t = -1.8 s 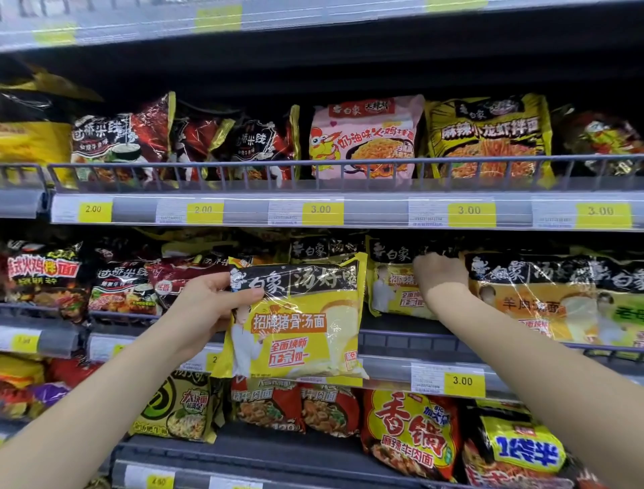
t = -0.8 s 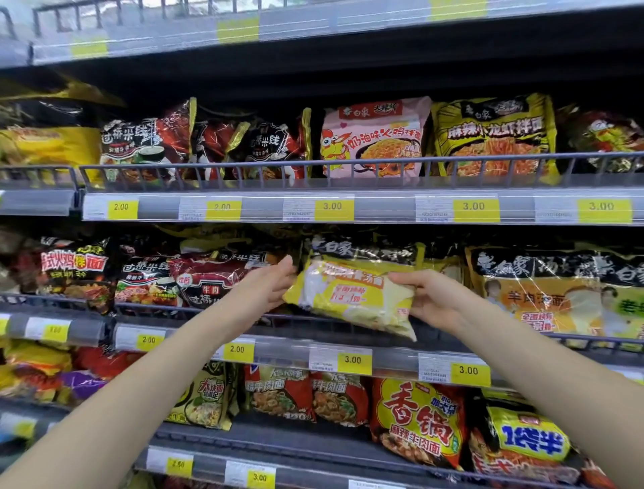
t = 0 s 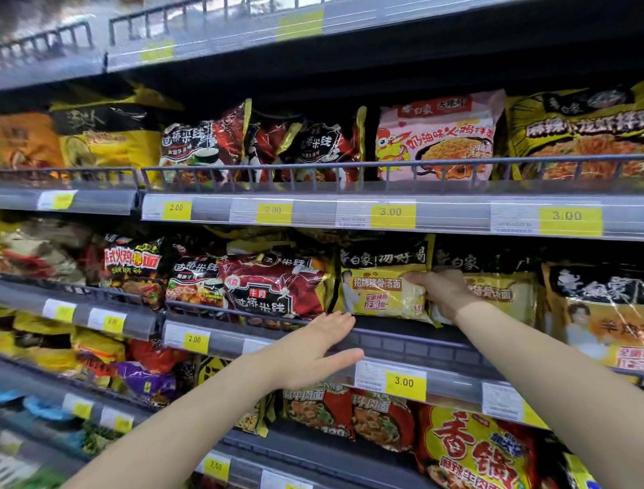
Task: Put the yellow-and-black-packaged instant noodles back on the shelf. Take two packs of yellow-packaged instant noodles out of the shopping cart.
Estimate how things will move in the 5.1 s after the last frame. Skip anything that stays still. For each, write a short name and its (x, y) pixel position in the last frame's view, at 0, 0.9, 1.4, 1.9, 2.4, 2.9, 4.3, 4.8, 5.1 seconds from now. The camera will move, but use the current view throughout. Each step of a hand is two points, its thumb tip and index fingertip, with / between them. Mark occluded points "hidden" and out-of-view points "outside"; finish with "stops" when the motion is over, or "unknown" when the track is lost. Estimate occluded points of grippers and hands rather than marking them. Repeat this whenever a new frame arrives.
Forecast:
left hand: (359, 352)/(355, 314) (367, 372)/(355, 313) (260, 322)/(264, 299) outside unknown
right hand: (396, 274)/(417, 276) (418, 304)/(420, 288) (317, 293)/(327, 304) (54, 308)/(74, 315) outside unknown

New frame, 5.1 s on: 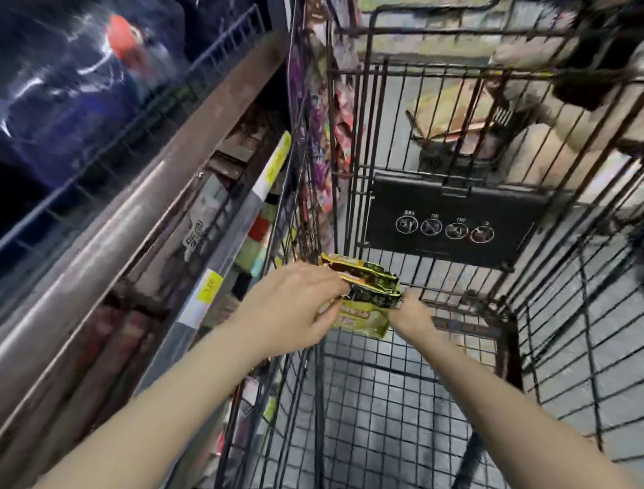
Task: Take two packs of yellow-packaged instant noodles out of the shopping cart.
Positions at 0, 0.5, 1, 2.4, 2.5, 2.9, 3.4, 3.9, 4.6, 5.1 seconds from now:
yellow-and-black noodle pack: (362, 308) (362, 310) (414, 319) (529, 323) (524, 318) (572, 314) hidden hidden hidden hidden
yellow-and-black noodle pack: (362, 271) (362, 271) (362, 271) (360, 296) (363, 299) (392, 312) (526, 248) hidden hidden hidden
left hand: (336, 305)/(339, 300) (340, 307)/(339, 306) (343, 306)/(345, 298) (333, 273)/(335, 259) (334, 279)/(339, 265) (389, 296)/(377, 292) (520, 167)/(436, 168) unknown
right hand: (386, 309)/(394, 298) (364, 310)/(373, 303) (430, 301)/(442, 306) (560, 305)/(580, 302) (556, 302)/(569, 299) (606, 288)/outside unknown

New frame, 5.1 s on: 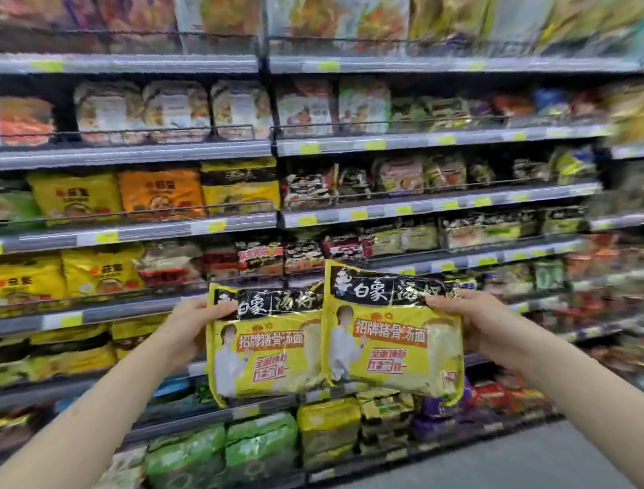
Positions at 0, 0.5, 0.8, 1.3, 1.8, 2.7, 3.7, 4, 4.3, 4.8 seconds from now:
yellow-and-black noodle pack: (392, 333) (589, 313) (573, 286) (509, 232) (488, 232) (465, 232) (433, 235) (431, 235) (431, 233) (443, 227)
yellow-and-black noodle pack: (267, 341) (446, 300) (453, 278) (431, 244) (421, 244) (404, 256) (399, 253) (400, 252) (403, 249) (404, 246)
left hand: (240, 305)/(238, 314) (424, 267)/(422, 274) (431, 253)/(432, 258) (422, 223)/(414, 229) (408, 227)/(407, 230) (391, 241)/(389, 246) (386, 237)/(385, 241) (388, 236)/(386, 240) (391, 234)/(388, 237) (389, 231)/(388, 235)
right hand: (424, 305)/(427, 293) (618, 294)/(616, 304) (601, 273)/(588, 279) (525, 224)/(516, 238) (498, 226)/(491, 236) (476, 221)/(476, 223) (434, 227)/(438, 225) (441, 227)/(436, 219) (427, 232)/(429, 222) (420, 241)/(414, 244)

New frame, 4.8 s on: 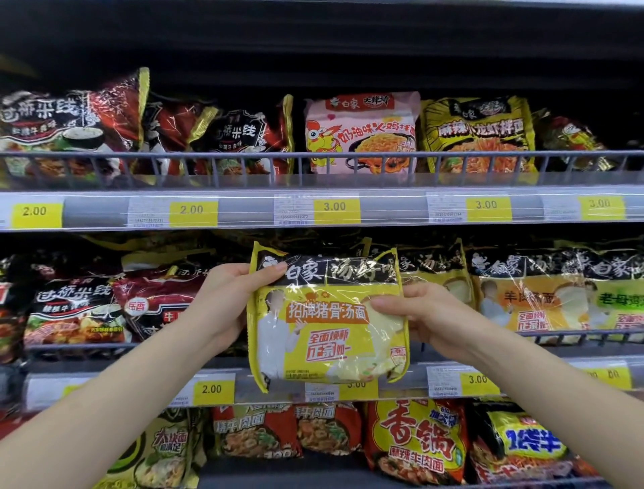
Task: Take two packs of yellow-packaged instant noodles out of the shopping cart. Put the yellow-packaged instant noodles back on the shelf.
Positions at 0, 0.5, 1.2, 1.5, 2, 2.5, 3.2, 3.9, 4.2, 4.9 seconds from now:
yellow-and-black noodle pack: (435, 272) (435, 272) (435, 272) (435, 272) (435, 272) (417, 278) (415, 280) stops
yellow-and-black noodle pack: (328, 318) (369, 277) (317, 291) (318, 289) (319, 287) (311, 288) stops
left hand: (288, 268)/(290, 278) (295, 303)/(308, 296) (300, 363)/(313, 316) (314, 306)/(307, 281) (306, 295)/(274, 269) (381, 301)/(377, 284) (409, 308)/(388, 279) (420, 311)/(422, 318) (459, 298)/(466, 304) (494, 302)/(503, 302)
right hand: (373, 307)/(364, 311) (401, 266)/(397, 264) (338, 280)/(356, 285) (342, 277)/(374, 260) (366, 306)/(353, 248) (447, 283)/(449, 234) (451, 310)/(449, 277) (470, 307)/(462, 296) (577, 299)/(562, 290) (581, 298)/(594, 294)

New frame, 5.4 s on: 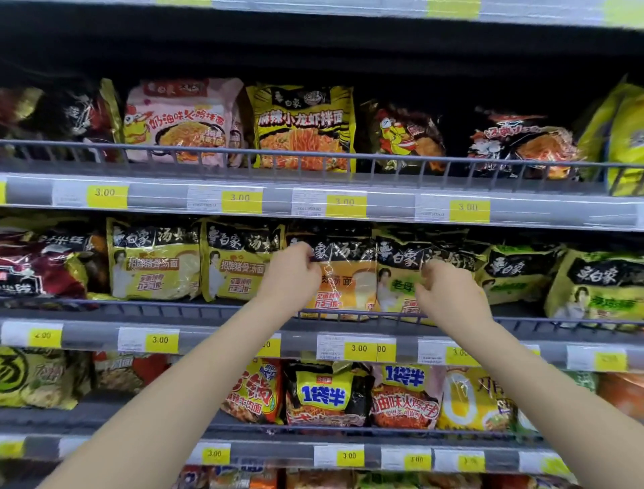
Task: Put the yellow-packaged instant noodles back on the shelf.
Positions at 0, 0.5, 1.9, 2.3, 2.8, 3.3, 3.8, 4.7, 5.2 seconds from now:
orange-and-black noodle pack: (337, 274) (325, 268) stops
red-and-yellow spicy noodle pack: (254, 391) (254, 391) (254, 391) (254, 391) (243, 385) (240, 391) (232, 400) (230, 406) (230, 406)
left hand: (311, 260)/(313, 253) (397, 284)/(392, 264) (318, 311)/(331, 313) (184, 390)/(195, 392) (216, 392)/(219, 372) (212, 393)/(218, 378) (210, 397)/(212, 389) (185, 394)/(188, 387) (160, 390)/(164, 367)
right hand: (421, 282)/(424, 278) (466, 297)/(475, 288) (403, 299)/(409, 291) (259, 368)/(267, 365) (269, 402)/(275, 392) (271, 400)/(273, 387) (268, 402)/(264, 396) (237, 397)/(235, 386) (199, 371)/(196, 357)

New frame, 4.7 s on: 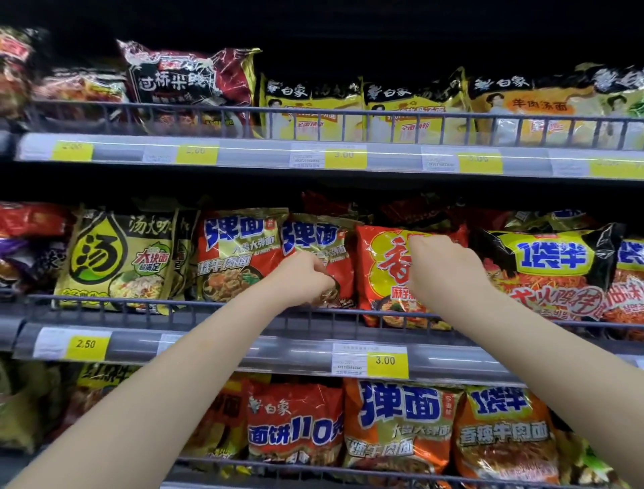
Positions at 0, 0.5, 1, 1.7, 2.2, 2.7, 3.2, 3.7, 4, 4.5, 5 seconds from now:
left hand: (333, 280)/(329, 281) (295, 280)/(290, 267) (290, 280)/(288, 275) (289, 284)/(285, 283) (299, 265)/(286, 251) (293, 274)/(289, 258) (209, 275)/(217, 266) (197, 282)/(194, 281) (205, 274)/(203, 271) (202, 276)/(195, 276) (103, 242)/(107, 245)
right hand: (421, 262)/(413, 254) (346, 257)/(339, 243) (343, 264)/(347, 234) (346, 267)/(351, 234) (349, 278)/(346, 229) (359, 276)/(346, 233) (332, 275)/(336, 235) (264, 284)/(273, 282) (248, 277)/(264, 272) (253, 279)/(273, 276) (201, 261)/(213, 265)

